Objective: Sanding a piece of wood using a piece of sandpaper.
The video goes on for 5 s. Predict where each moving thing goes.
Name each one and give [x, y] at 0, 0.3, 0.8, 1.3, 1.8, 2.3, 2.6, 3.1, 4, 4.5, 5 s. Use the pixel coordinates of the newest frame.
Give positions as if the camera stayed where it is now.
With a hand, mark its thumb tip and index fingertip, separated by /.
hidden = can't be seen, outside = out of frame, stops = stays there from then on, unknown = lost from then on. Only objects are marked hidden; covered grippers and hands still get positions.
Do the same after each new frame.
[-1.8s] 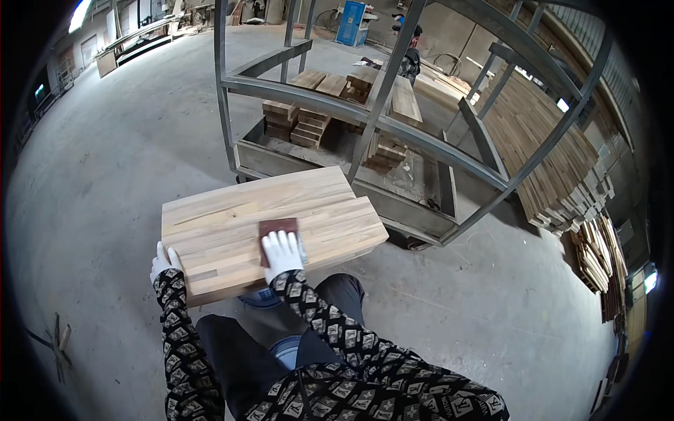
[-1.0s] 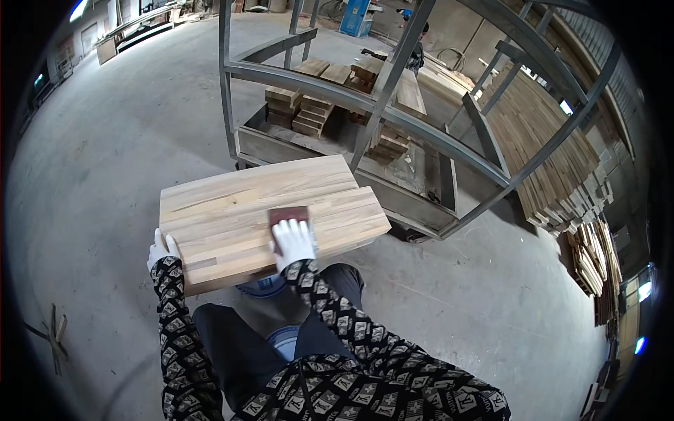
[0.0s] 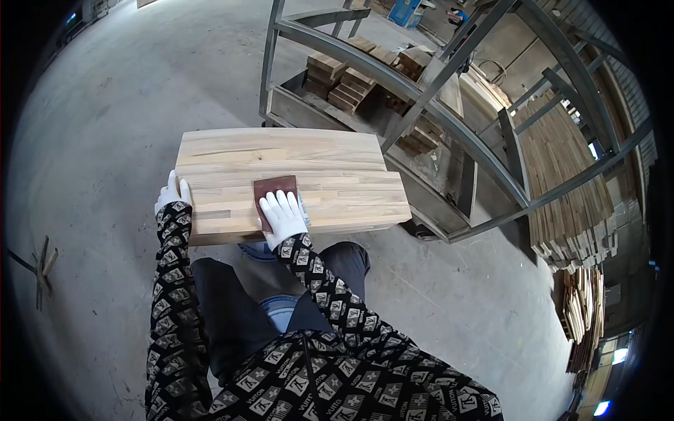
reddish-brown sandpaper: [277, 201] [366, 190] [286, 198] [374, 189] [335, 188] [274, 198] [322, 190] [251, 204] [263, 186] [374, 179] [339, 186]
right hand: [266, 221]/[268, 198] [350, 203]/[355, 186] [273, 216]/[274, 196] [351, 195]/[358, 185] [326, 205]/[325, 189] [271, 212]/[272, 196] [311, 208]/[309, 192] [246, 215]/[248, 201] [258, 202]/[256, 187] [353, 186]/[359, 177] [325, 204]/[325, 186]

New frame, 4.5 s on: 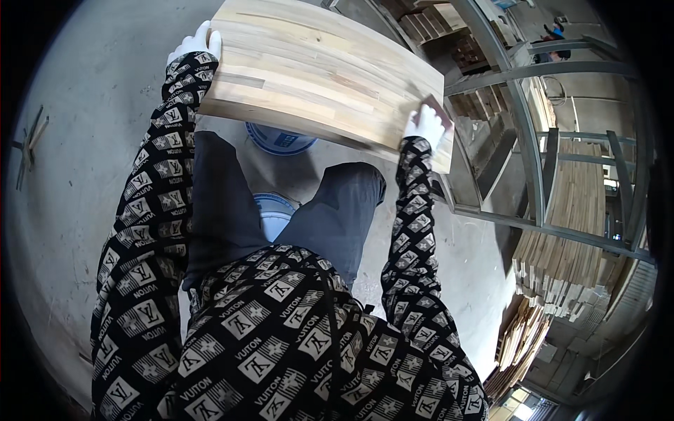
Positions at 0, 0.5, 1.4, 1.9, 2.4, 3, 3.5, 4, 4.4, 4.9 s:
reddish-brown sandpaper: [433, 117] [400, 106] [419, 120] [305, 88] [371, 95] [404, 111] [314, 88] [360, 91] [398, 105] [322, 89]
right hand: [408, 112]/[418, 107] [376, 116]/[384, 99] [390, 123]/[404, 110] [287, 106]/[295, 86] [342, 104]/[355, 89] [376, 115]/[386, 101] [295, 110]/[301, 86] [335, 104]/[347, 90] [374, 116]/[383, 101] [309, 102]/[319, 84]

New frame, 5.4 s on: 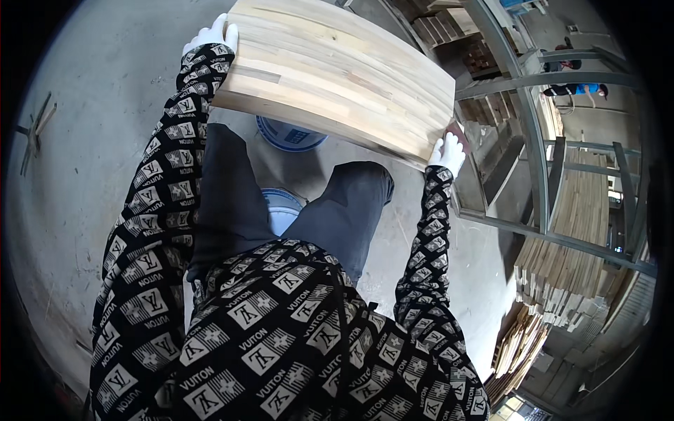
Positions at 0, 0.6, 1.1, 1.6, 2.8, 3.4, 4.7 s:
reddish-brown sandpaper: [453, 140] [419, 113] [340, 88] [449, 136] [334, 78] [404, 112] [320, 88]
left hand: [230, 27]/[218, 17] [224, 29]/[212, 19] [231, 26]/[218, 15] [231, 27]/[219, 16] [229, 28]/[217, 17] [228, 30]/[215, 19] [329, 141]/[332, 93]
right hand: [431, 136]/[440, 133] [398, 123]/[406, 109] [317, 101]/[333, 81] [428, 135]/[438, 128] [320, 96]/[324, 77] [383, 119]/[397, 107] [390, 88]/[407, 79]

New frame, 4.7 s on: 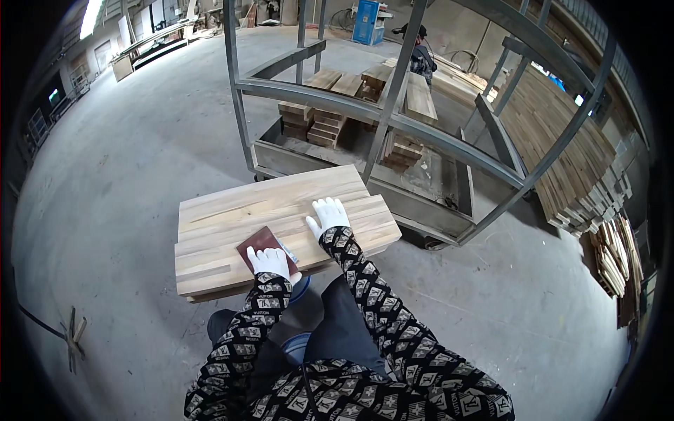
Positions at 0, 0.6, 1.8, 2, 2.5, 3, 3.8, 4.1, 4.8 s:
reddish-brown sandpaper: [264, 252] [290, 242] [205, 255] [203, 248] [223, 249] [276, 235] [280, 234] [191, 253] [212, 250]
left hand: [294, 282]/[274, 249] [321, 270]/[303, 235] [225, 272]/[221, 251] [224, 259]/[217, 240] [242, 265]/[235, 242] [292, 251]/[288, 229] [295, 244]/[290, 225] [214, 263]/[205, 246] [231, 262]/[224, 243]

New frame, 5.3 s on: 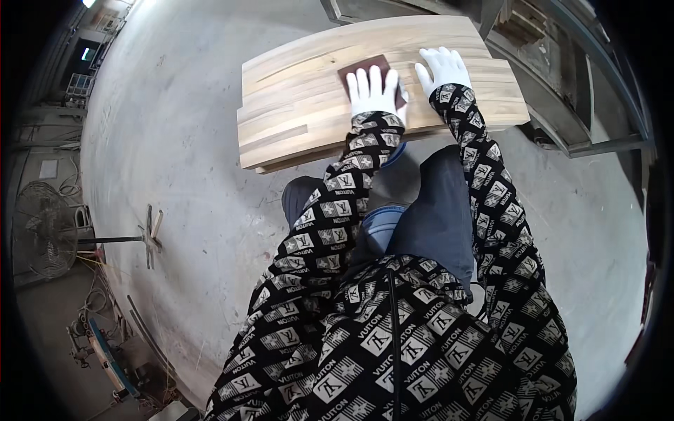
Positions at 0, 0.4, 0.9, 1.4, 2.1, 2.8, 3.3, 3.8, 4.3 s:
reddish-brown sandpaper: [371, 84] [240, 128] [378, 86] [276, 118] [244, 139] [254, 129] [377, 98] [270, 100] [288, 106]
left hand: [390, 96]/[379, 71] [269, 118]/[257, 107] [400, 102]/[396, 77] [301, 115]/[286, 99] [271, 134]/[259, 120] [283, 128]/[271, 112] [395, 116]/[391, 87] [296, 97]/[277, 83] [316, 117]/[305, 93]

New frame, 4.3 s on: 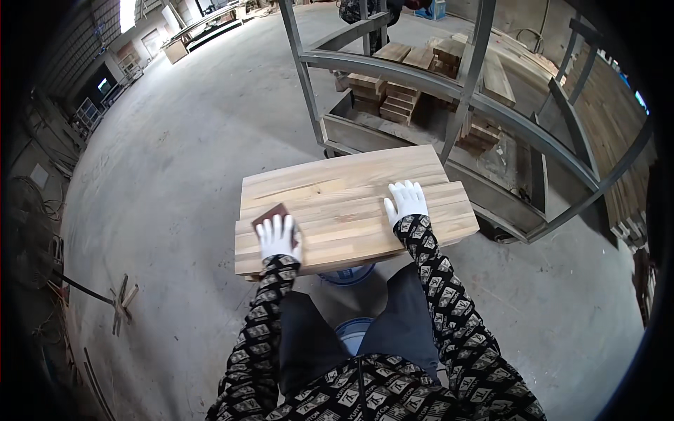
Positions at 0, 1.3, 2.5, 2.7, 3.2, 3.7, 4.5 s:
reddish-brown sandpaper: [275, 225] [356, 218] [243, 227] [289, 208] [252, 230] [352, 231] [349, 232]
left hand: [298, 238]/[290, 216] [370, 237]/[358, 209] [271, 226]/[262, 211] [317, 214]/[302, 196] [282, 233]/[274, 218] [372, 247]/[369, 220] [366, 247]/[362, 223]

